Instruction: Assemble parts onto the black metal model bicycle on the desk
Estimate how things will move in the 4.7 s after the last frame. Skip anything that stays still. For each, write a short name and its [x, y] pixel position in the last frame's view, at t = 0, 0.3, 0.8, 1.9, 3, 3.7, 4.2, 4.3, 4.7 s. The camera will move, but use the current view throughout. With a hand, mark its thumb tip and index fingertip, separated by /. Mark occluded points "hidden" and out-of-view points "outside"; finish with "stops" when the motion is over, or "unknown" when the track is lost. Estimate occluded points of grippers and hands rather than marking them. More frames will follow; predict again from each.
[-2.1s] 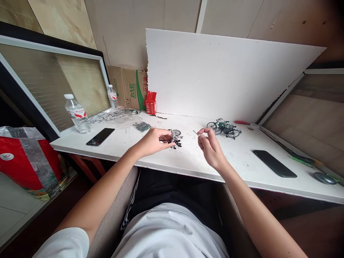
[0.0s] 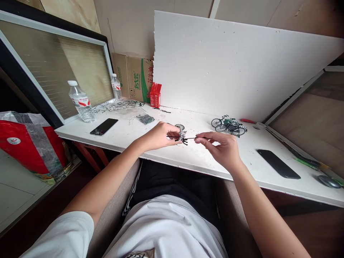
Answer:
small black screwdriver: [195, 138] [194, 138] [194, 139] [193, 139] [192, 139] [195, 139] [190, 142] stops
left hand: [183, 144]/[178, 142] [183, 145]/[177, 142] [183, 144]/[180, 141] [181, 143]/[176, 142] [177, 139]/[174, 142] [181, 143]/[173, 143] [174, 140]/[172, 143] stops
right hand: [198, 139]/[196, 138] [197, 139]/[196, 139] [197, 138]/[195, 139] [195, 140]/[192, 142] [192, 135]/[192, 147] [195, 141]/[191, 142] [191, 145]/[187, 147] [191, 146]/[187, 148] [191, 144]/[186, 149]

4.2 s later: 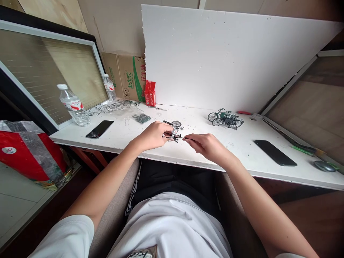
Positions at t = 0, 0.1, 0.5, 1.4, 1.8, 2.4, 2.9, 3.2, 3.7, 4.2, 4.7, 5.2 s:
black model bicycle frame: [172, 134] [172, 134] [173, 135] [171, 134] [171, 134] [169, 135] [170, 135] [170, 134] [154, 125] [147, 119] [146, 120] [147, 122]
small black screwdriver: [186, 138] [186, 139] [185, 140] [185, 137] [184, 139] [182, 141] [180, 141] [180, 141] [189, 134] [185, 116] [160, 120] [158, 121]
left hand: [170, 137]/[168, 140] [169, 137]/[168, 140] [168, 137]/[167, 142] [166, 133]/[167, 138] [162, 135]/[162, 139] [162, 138]/[162, 142] [163, 137]/[163, 142] [164, 136]/[162, 140] [162, 126]/[161, 121] [155, 120]/[151, 116] [151, 119]/[150, 116] [151, 118]/[151, 117]
right hand: [187, 141]/[184, 143] [187, 142]/[183, 144] [187, 140]/[183, 146] [183, 138]/[184, 138] [183, 141]/[179, 139] [180, 140]/[182, 149] [180, 138]/[176, 146] [179, 136]/[177, 144] [189, 129]/[191, 139] [179, 122]/[184, 121] [152, 131]/[160, 125] [152, 130]/[158, 126]

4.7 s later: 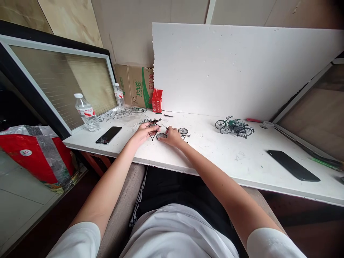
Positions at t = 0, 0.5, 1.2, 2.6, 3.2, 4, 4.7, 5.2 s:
black model bicycle frame: [153, 128] [154, 129] [160, 131] [173, 142] [173, 143] [174, 138] stops
small black screwdriver: [166, 128] [164, 128] [193, 126] [210, 137] [202, 141] stops
small spoked bicycle wheel: [162, 136] [161, 136] [179, 133] [189, 143] [186, 147] [185, 144] stops
left hand: [158, 126]/[157, 124] [158, 125]/[158, 124] [166, 129]/[166, 128] [180, 144]/[178, 144] [180, 147]/[178, 147] [179, 142]/[176, 145] [180, 145]/[178, 145] [180, 146]/[177, 145]
right hand: [158, 138]/[166, 133] [159, 137]/[164, 133] [186, 130]/[190, 134] [197, 141]/[207, 144] [191, 144]/[202, 147] stops

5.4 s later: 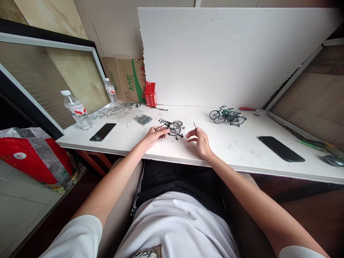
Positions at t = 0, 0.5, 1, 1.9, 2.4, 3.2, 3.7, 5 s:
black model bicycle frame: [164, 127] [155, 123] stops
small black screwdriver: [196, 128] [193, 136] stops
small spoked bicycle wheel: [174, 129] [165, 122] stops
left hand: [170, 131]/[167, 132] [164, 124]/[160, 126] stops
right hand: [199, 127]/[190, 136] [194, 136]/[193, 136] [173, 136]/[172, 136] [173, 132]/[172, 134] [173, 133]/[173, 135] [172, 133]/[173, 136] [174, 136]/[173, 137] [176, 130]/[173, 132]

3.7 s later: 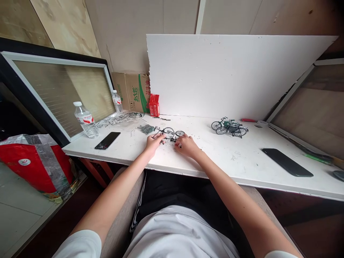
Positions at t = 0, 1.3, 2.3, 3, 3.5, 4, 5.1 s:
black model bicycle frame: [159, 133] [159, 133] [162, 134] [162, 134] [164, 135] stops
small spoked bicycle wheel: [169, 133] [169, 133] [172, 135] [172, 135] stops
left hand: [167, 134]/[164, 136] [168, 135]/[164, 136] [170, 137]/[167, 137] [170, 137]/[167, 137] [172, 138]/[168, 138] stops

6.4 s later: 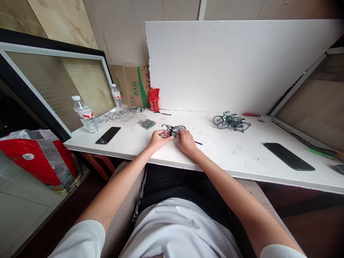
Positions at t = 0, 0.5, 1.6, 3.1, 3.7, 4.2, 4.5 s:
left hand: [175, 138]/[170, 135] [173, 136]/[170, 133] [174, 137]/[171, 135] [174, 136]/[171, 134] [172, 133]/[169, 133] stops
right hand: [180, 136]/[177, 137] [180, 133]/[177, 129] [178, 137]/[174, 129] [179, 130]/[180, 129] [179, 129]/[180, 129] [169, 142]/[170, 144] [171, 139]/[172, 140]

